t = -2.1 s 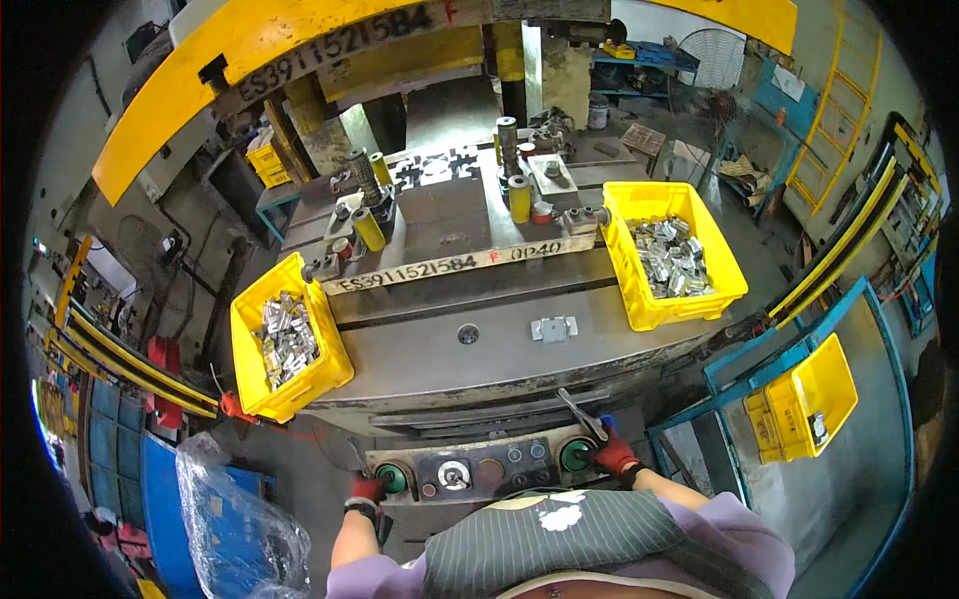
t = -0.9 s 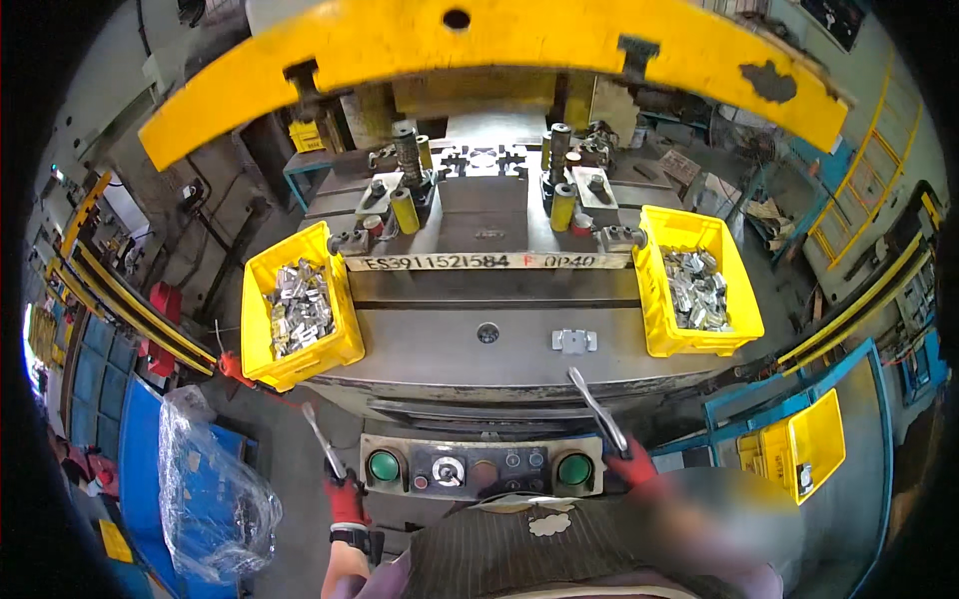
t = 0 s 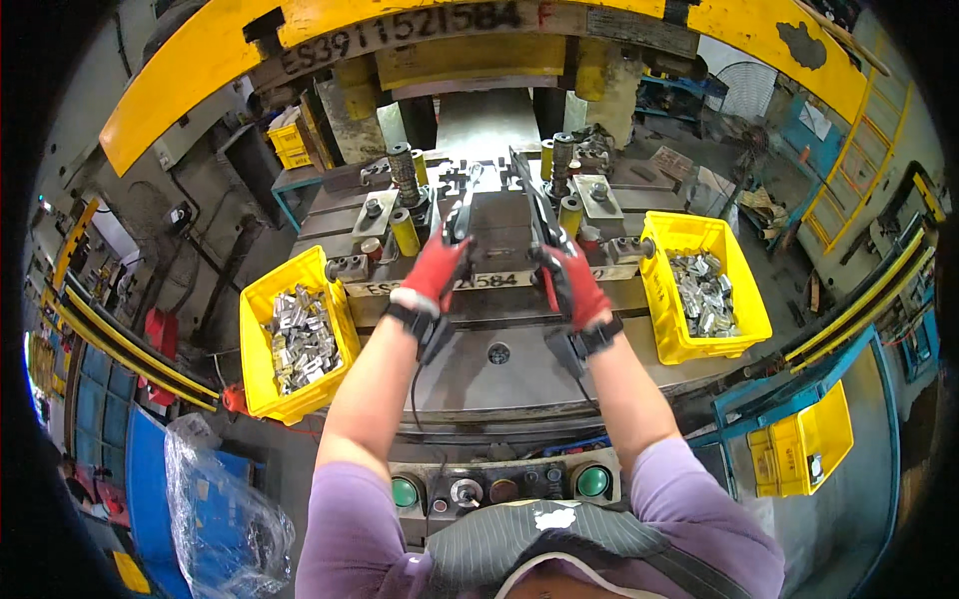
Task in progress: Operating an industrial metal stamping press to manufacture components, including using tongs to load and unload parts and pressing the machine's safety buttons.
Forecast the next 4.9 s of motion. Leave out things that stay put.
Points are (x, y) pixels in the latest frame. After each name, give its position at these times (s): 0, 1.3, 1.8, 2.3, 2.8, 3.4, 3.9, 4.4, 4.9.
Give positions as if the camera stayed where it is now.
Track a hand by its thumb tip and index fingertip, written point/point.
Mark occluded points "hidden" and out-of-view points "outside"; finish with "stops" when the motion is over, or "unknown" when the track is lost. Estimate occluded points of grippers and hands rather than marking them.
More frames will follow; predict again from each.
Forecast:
metal tongs with red handles: (462, 213) (315, 409) (435, 396) (406, 402) (409, 406) (426, 394) (320, 458) (366, 472) (364, 472)
metal tongs with red handles: (538, 207) (653, 365) (606, 392) (559, 285) (500, 192) (501, 200) (592, 387) (600, 444) (600, 442)
flat notched metal plate: (591, 356) (591, 356) (591, 355) (528, 229) (483, 174) stops
left hand: (470, 240)/(457, 214) (338, 431)/(318, 411) (439, 436)/(430, 419) (415, 441)/(402, 423) (421, 444)/(409, 427) (437, 440)/(420, 412) (357, 483)/(339, 471) (394, 493)/(388, 487) (394, 490)/(379, 480)
right hand: (541, 246)/(540, 233) (646, 408)/(643, 406) (610, 433)/(616, 421) (565, 352)/(575, 316) (490, 212)/(500, 201) (507, 219)/(509, 226) (607, 421)/(609, 407) (592, 482)/(606, 451) (592, 478)/(614, 452)

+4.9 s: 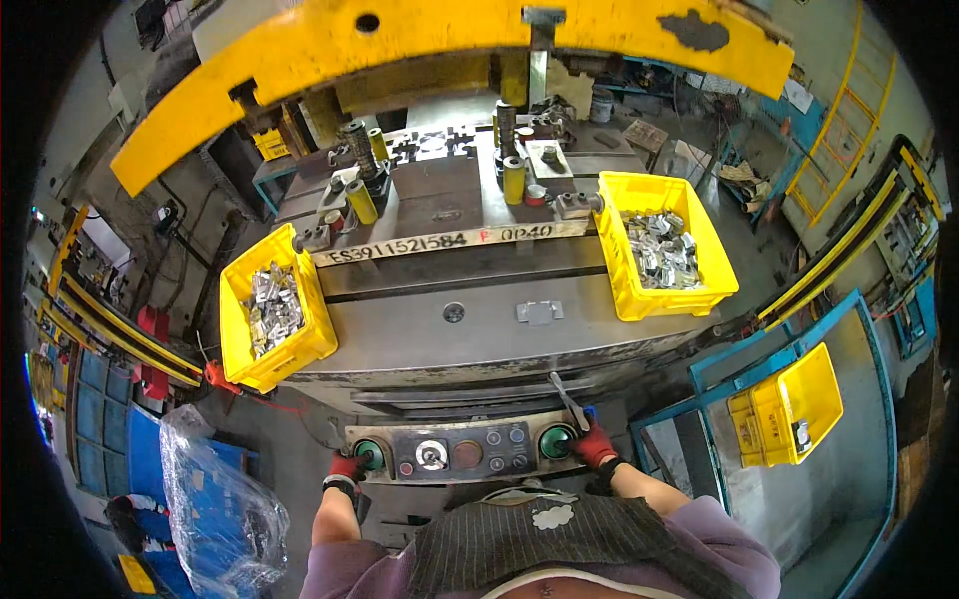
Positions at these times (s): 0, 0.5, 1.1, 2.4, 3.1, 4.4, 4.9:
metal tongs with red handles: (339, 439) (338, 439) (364, 364) (388, 211) (277, 349) (352, 358) (377, 343)
metal tongs with red handles: (571, 406) (573, 405) (459, 171) (688, 310) (614, 320) (451, 155) (459, 159)
flat notched metal plate: (539, 311) (539, 311) (539, 311) (539, 311) (539, 311) (436, 141) (442, 142)
small stamped metal bracket: hidden hidden (442, 140) (692, 255) hidden hidden hidden
small stamped metal bracket: hidden hidden (426, 142) (415, 138) (257, 294) hidden hidden
left hand: (368, 456)/(354, 447) (366, 455)/(352, 447) (379, 407)/(365, 385) (381, 262)/(384, 248) (296, 382)/(287, 364) (360, 397)/(346, 371) (380, 387)/(370, 358)
right hand: (564, 443)/(587, 417) (569, 441)/(585, 419) (461, 207)/(474, 172) (674, 336)/(676, 336) (604, 371)/(603, 372) (440, 178)/(462, 162) (448, 181)/(466, 172)

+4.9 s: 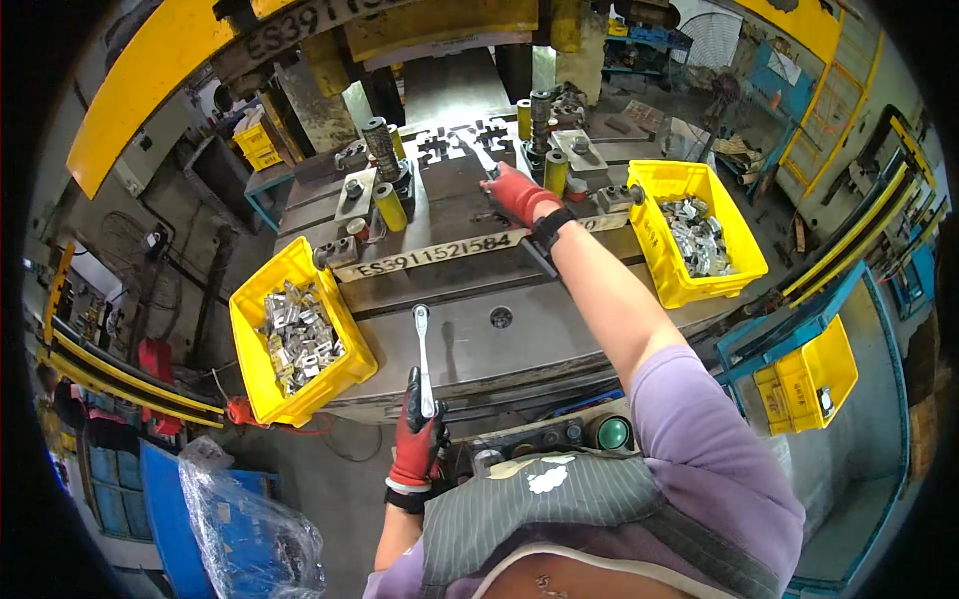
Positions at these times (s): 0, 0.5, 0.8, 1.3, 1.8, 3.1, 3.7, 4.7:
metal tongs with red handles: (424, 367) (348, 396) (362, 476) (388, 459) (391, 455) (374, 366) (460, 164) (310, 383)
metal tongs with red handles: (484, 159) (478, 158) (609, 325) (629, 397) (632, 393) (482, 154) (624, 243) (696, 291)
small stamped metal bracket: hidden hidden hidden hidden hidden (463, 139) (595, 190) hidden
small stamped metal bracket: hidden hidden hidden hidden hidden (445, 144) (466, 139) (274, 327)
left hand: (436, 413)/(418, 383) (388, 442)/(356, 422) (392, 500)/(372, 487) (418, 478)/(395, 466) (423, 477)/(402, 467) (400, 407)/(378, 382) (467, 177)/(465, 169) (339, 417)/(323, 397)
right hand: (476, 183)/(492, 172) (500, 163)/(490, 172) (619, 363)/(622, 349) (618, 432)/(634, 416) (623, 433)/(638, 413) (482, 179)/(493, 157) (620, 289)/(625, 267) (685, 332)/(683, 326)

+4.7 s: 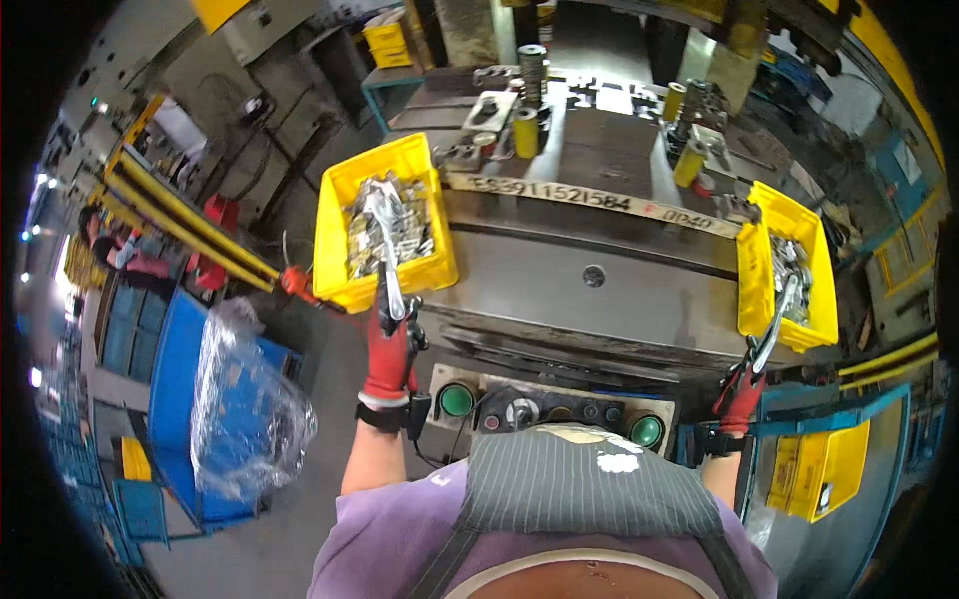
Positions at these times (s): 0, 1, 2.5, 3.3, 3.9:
metal tongs with red handles: (391, 270) (504, 290) stops
metal tongs with red handles: (775, 328) (718, 319) stops
left hand: (408, 312)/(398, 288) (508, 306)/(504, 269) (691, 433)/(698, 415) (410, 480)/(409, 487) (730, 476)/(747, 453)
right hand: (751, 362)/(750, 356) (713, 401)/(735, 397) (794, 497)/(800, 492) (732, 482)/(736, 470) (822, 497)/(829, 490)

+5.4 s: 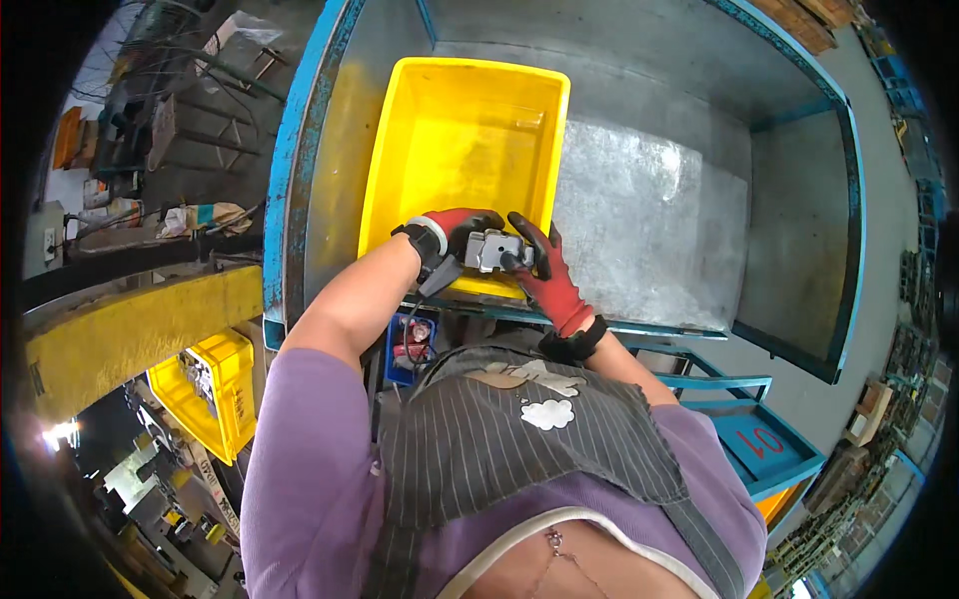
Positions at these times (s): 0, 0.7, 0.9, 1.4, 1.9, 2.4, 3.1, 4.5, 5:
metal tongs with red handles: (294, 544) (294, 544) (294, 544) (294, 544) (294, 544) (294, 544) (294, 544) (284, 562) (284, 561)
metal tongs with red handles: (256, 458) (256, 458) (256, 458) (256, 458) (256, 458) (256, 458) (256, 458) (274, 533) (178, 509)
stack of notched metal plates: (496, 252) (466, 236) (415, 303) (313, 511) (265, 559) (257, 528) (261, 544) stops
flat notched metal plate: hidden hidden hidden hidden hidden hidden hidden (253, 539) (172, 503)
left hand: (493, 229)/(501, 234) (473, 196)/(496, 182) (378, 239)/(397, 200) (346, 528)/(283, 503) (261, 539)/(253, 537) (249, 516)/(249, 502) (266, 528)/(263, 522) (306, 568)/(298, 560) (314, 568)/(305, 566)
right hand: (512, 269)/(520, 222) (476, 276)/(500, 194) (445, 327)/(450, 245) (366, 496)/(327, 479) (252, 528)/(258, 532) (242, 508)/(247, 505) (240, 493)/(239, 488) (311, 545)/(290, 534) (196, 515)/(183, 503)

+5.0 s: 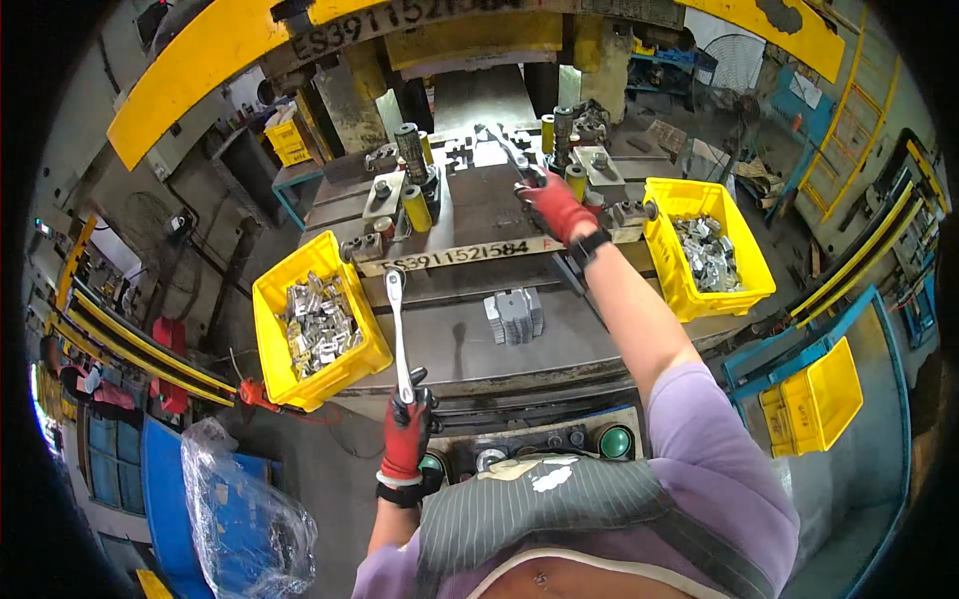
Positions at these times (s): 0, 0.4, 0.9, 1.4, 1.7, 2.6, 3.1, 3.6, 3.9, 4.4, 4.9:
metal tongs with red handles: (400, 341) (391, 356) (358, 373) (373, 470) (392, 455) (393, 448) (312, 509) (313, 346) (334, 346) (473, 169) (466, 162)
metal tongs with red handles: (518, 162) (518, 165) (513, 177) (658, 409) (626, 410) (638, 408) (663, 412) (527, 189) (509, 164) (604, 203) (743, 284)
small stamped metal bracket: hidden hidden hidden hidden hidden hidden (494, 149) (494, 149) (494, 148) (572, 150) (746, 222)
small stamped metal bracket: hidden hidden hidden hidden hidden hidden (479, 151) (479, 151) (479, 151) (490, 147) (495, 113)
left hand: (417, 401)/(411, 383) (412, 409)/(407, 392) (395, 422)/(375, 405) (394, 494)/(388, 488) (419, 479)/(412, 475) (424, 467)/(409, 466) (322, 530)/(311, 511) (334, 408)/(344, 406) (353, 402)/(352, 387) (471, 195)/(463, 180) (461, 204)/(467, 196)
right hand: (520, 194)/(527, 176) (521, 187)/(531, 183) (527, 178)/(521, 192) (649, 438)/(658, 428) (626, 445)/(633, 437) (626, 440)/(635, 434) (659, 446)/(666, 433) (535, 230)/(542, 195) (506, 196)/(521, 173) (606, 251)/(608, 238) (719, 329)/(739, 310)

